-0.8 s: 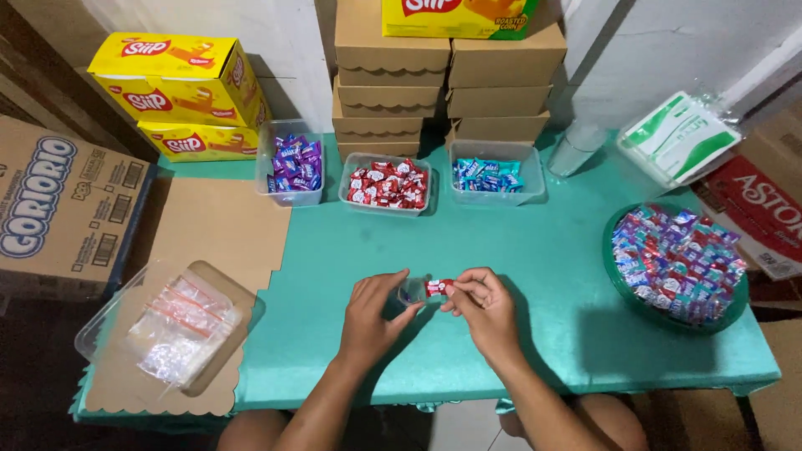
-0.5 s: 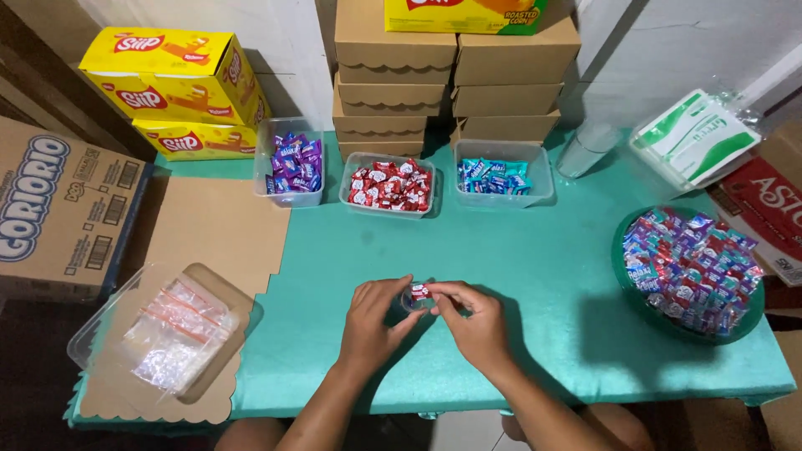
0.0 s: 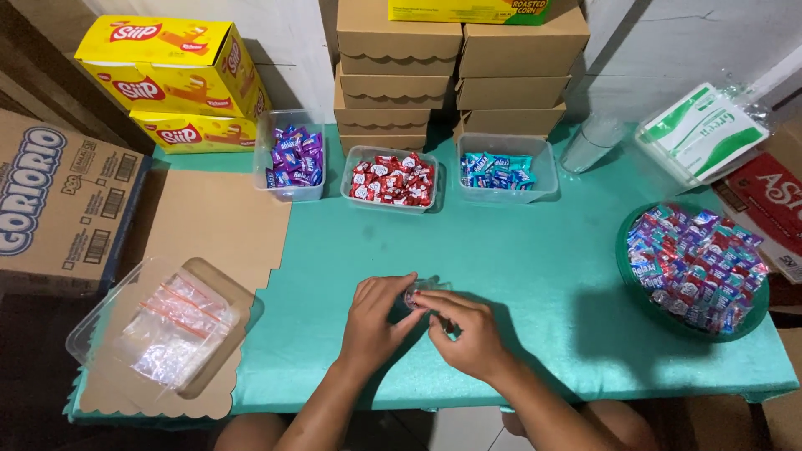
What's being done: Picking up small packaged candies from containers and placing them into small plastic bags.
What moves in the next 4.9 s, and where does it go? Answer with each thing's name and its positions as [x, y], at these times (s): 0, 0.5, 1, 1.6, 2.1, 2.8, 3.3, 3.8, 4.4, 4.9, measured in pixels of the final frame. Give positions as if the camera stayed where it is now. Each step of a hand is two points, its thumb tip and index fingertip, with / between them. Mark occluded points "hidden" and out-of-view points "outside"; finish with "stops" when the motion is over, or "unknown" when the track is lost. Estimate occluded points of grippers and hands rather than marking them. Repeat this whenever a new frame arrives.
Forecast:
small clear zip bag with candies: [420, 292] [417, 294] [420, 283] [429, 278] [431, 298] [430, 286] stops
red wrapped candy: [411, 298] hidden hidden [414, 284] [416, 285] [419, 287] [414, 276] [411, 275] [413, 273] [411, 280]
left hand: [425, 313]/[415, 275] [423, 310]/[410, 278] [417, 292]/[389, 257] [419, 289]/[412, 291] [427, 301]/[417, 297] [426, 301]/[413, 273] [417, 298]/[407, 272] [405, 287]/[408, 271] [408, 291]/[405, 267] [405, 289]/[410, 274]
right hand: [436, 322]/[416, 296] [439, 313]/[427, 288] [417, 314]/[414, 294] [432, 304]/[431, 292] [456, 290]/[445, 283] [459, 291]/[447, 288] [461, 293]/[438, 289] [459, 291]/[438, 295] [459, 291]/[432, 289] [458, 292]/[432, 293]

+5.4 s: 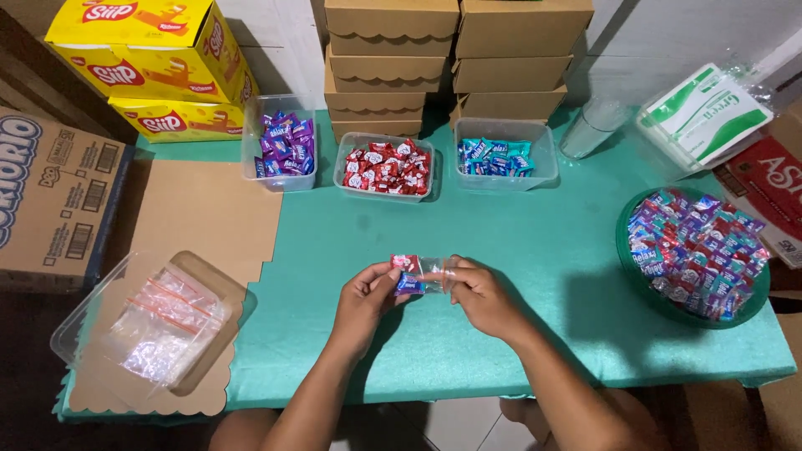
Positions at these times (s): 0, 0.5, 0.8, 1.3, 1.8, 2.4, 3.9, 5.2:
red wrapped candy: [403, 263] [404, 260] [404, 260] [402, 264] [396, 266] [399, 278] [411, 299] [405, 305]
left hand: [396, 274]/[402, 267] [409, 283]/[403, 259] [403, 279]/[402, 261] [406, 281]/[403, 261] [404, 278]/[403, 263] [413, 285]/[408, 274] [406, 282]/[408, 276] [403, 285]/[412, 264]
right hand: [452, 279]/[429, 290] [452, 277]/[426, 286] [450, 277]/[430, 282] [449, 277]/[445, 300] [458, 270]/[449, 262] [431, 271]/[427, 270] [413, 291]/[413, 273] [407, 307]/[408, 302]

